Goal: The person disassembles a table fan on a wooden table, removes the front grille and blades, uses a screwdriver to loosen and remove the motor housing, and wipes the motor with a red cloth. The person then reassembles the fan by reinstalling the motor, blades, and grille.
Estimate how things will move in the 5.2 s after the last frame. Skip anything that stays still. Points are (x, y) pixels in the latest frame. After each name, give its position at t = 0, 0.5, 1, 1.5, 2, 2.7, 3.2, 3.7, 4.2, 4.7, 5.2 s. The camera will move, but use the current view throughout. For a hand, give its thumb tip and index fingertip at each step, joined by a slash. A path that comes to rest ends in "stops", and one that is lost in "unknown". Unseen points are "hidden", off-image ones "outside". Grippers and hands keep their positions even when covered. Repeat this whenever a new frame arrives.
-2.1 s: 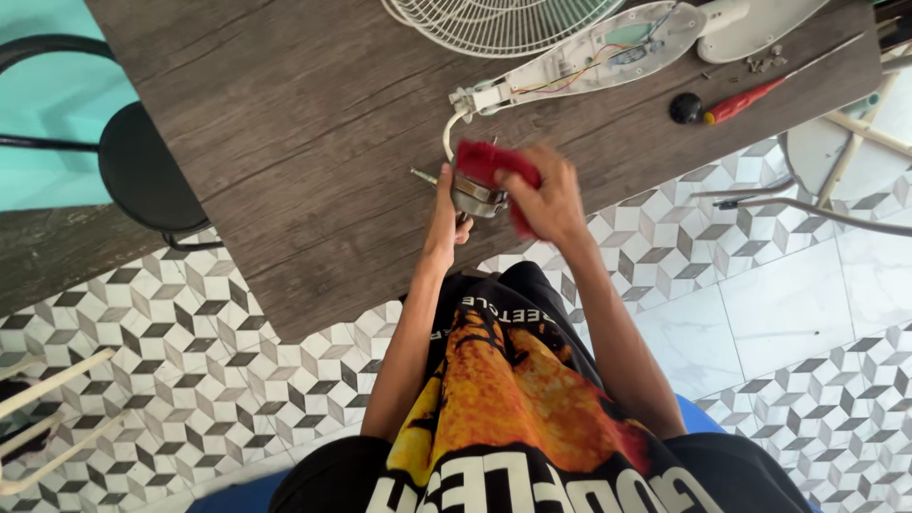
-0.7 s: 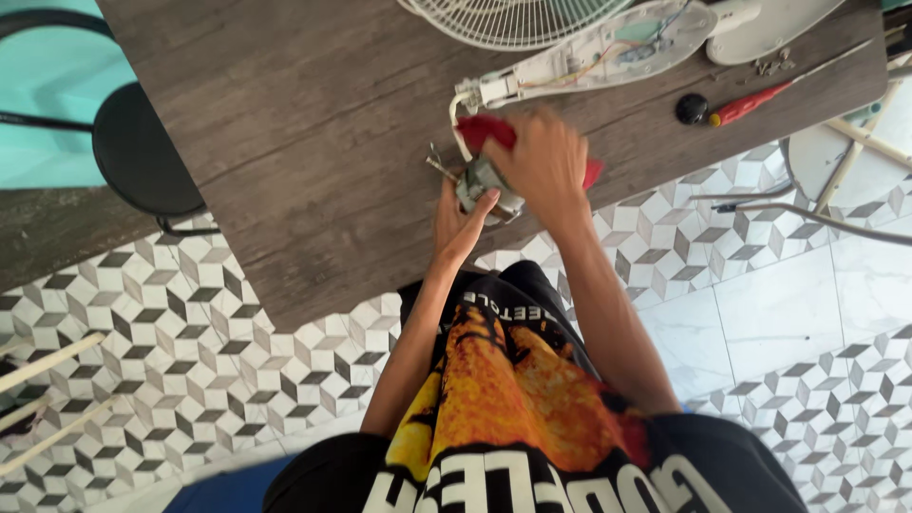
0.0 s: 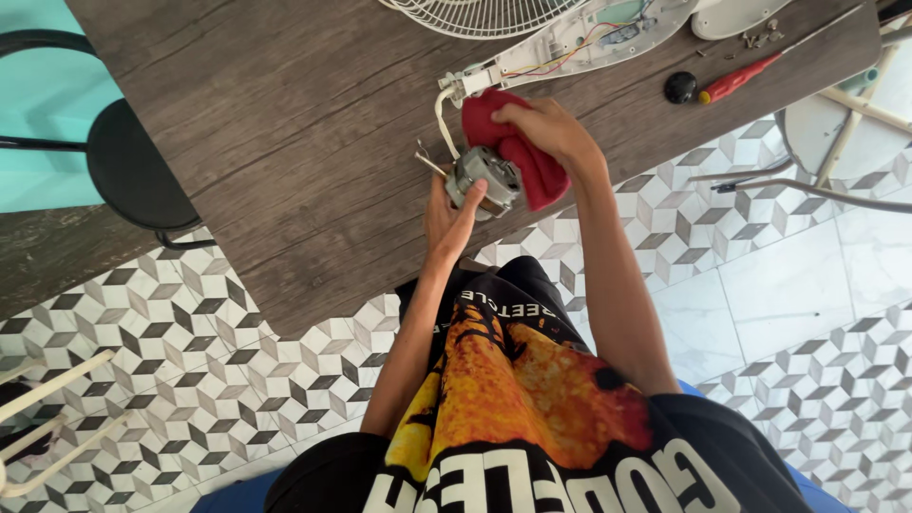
grey metal fan motor: (486, 182) (487, 178) (492, 182) (485, 151) (487, 149) (485, 157) (493, 153) (487, 155) (482, 147) (492, 147) (506, 166)
red cloth: (516, 145) (553, 154) (522, 152) (535, 157) (536, 167) (503, 196) (504, 208) (498, 242) (499, 256) (510, 247) (552, 174)
left hand: (483, 181)/(461, 162) (480, 177)/(467, 161) (469, 174)/(474, 171) (452, 145)/(483, 166) (455, 142)/(508, 163) (448, 154)/(497, 170) (457, 155)/(501, 164) (451, 152)/(495, 162) (450, 146)/(496, 160) (486, 150)/(488, 150) (497, 168)/(479, 134)
right hand: (499, 114)/(503, 121) (581, 127)/(563, 127) (534, 125)/(526, 145) (541, 144)/(544, 148) (532, 167)/(539, 177) (502, 210)/(513, 197) (503, 217)/(509, 208) (496, 242)/(505, 233) (502, 236)/(503, 224) (513, 233)/(512, 221) (546, 165)/(544, 164)

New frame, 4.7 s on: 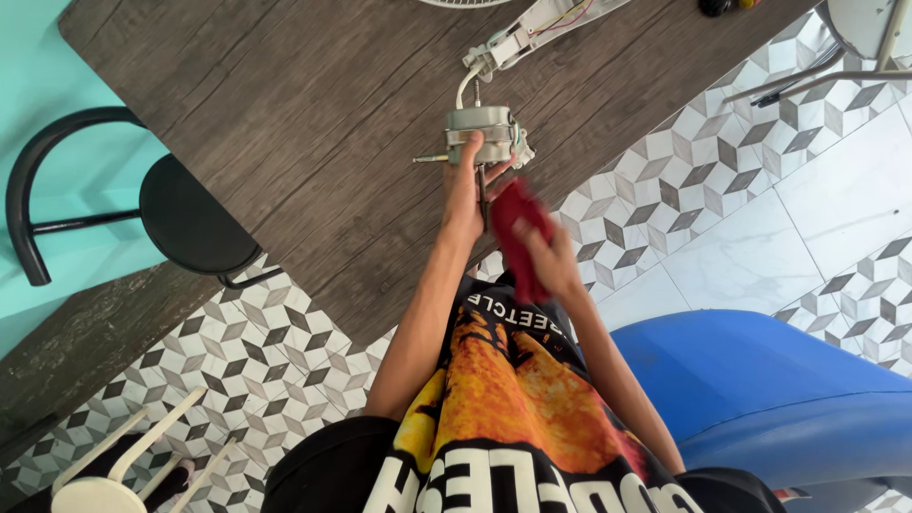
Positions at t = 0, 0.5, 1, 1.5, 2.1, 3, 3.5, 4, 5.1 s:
grey metal fan motor: (482, 135) (499, 154) (492, 136) (498, 138) (499, 119) (523, 129) (505, 152) (501, 136) (490, 137)
red cloth: (520, 235) (550, 152) (508, 161) (513, 194) (515, 179) (532, 220) (535, 243) (524, 177) (528, 220)
left hand: (474, 143)/(479, 138) (488, 161)/(467, 125) (462, 132)/(470, 117) (467, 127)/(467, 117) (469, 112)/(468, 103) (489, 140)/(490, 103) (478, 132)/(511, 114) (491, 117)/(499, 105) (470, 106)/(489, 105)
right hand: (520, 222)/(518, 207) (540, 145)/(540, 142) (499, 184)/(513, 154) (512, 219)/(518, 185) (514, 212)/(520, 182) (533, 198)/(527, 209) (537, 208)/(528, 235) (519, 200)/(540, 164) (514, 197)/(520, 198)

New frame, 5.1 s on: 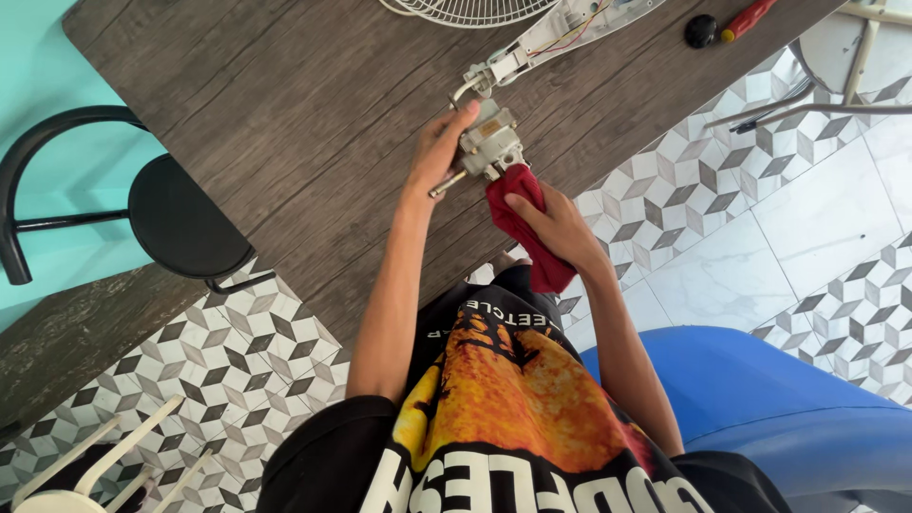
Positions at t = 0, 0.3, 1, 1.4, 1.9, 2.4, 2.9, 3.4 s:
grey metal fan motor: (489, 141) (494, 146) (508, 137) (509, 138) (518, 149) (515, 156) (516, 160) (517, 163)
red cloth: (524, 221) (571, 222) (513, 244) (516, 235) (543, 246) (572, 235) (584, 158) (550, 138)
left hand: (471, 110)/(488, 112) (465, 116)/(471, 122) (497, 128)/(485, 105) (494, 128)/(480, 108) (468, 130)/(519, 140) (535, 190)/(508, 120) (505, 152)/(494, 145) (502, 154)/(497, 146)
right hand: (512, 198)/(517, 201) (590, 186)/(579, 185) (518, 193)/(507, 199) (513, 197)/(507, 199) (548, 200)/(539, 211) (551, 193)/(547, 204) (608, 124)/(620, 114) (551, 115)/(561, 106)

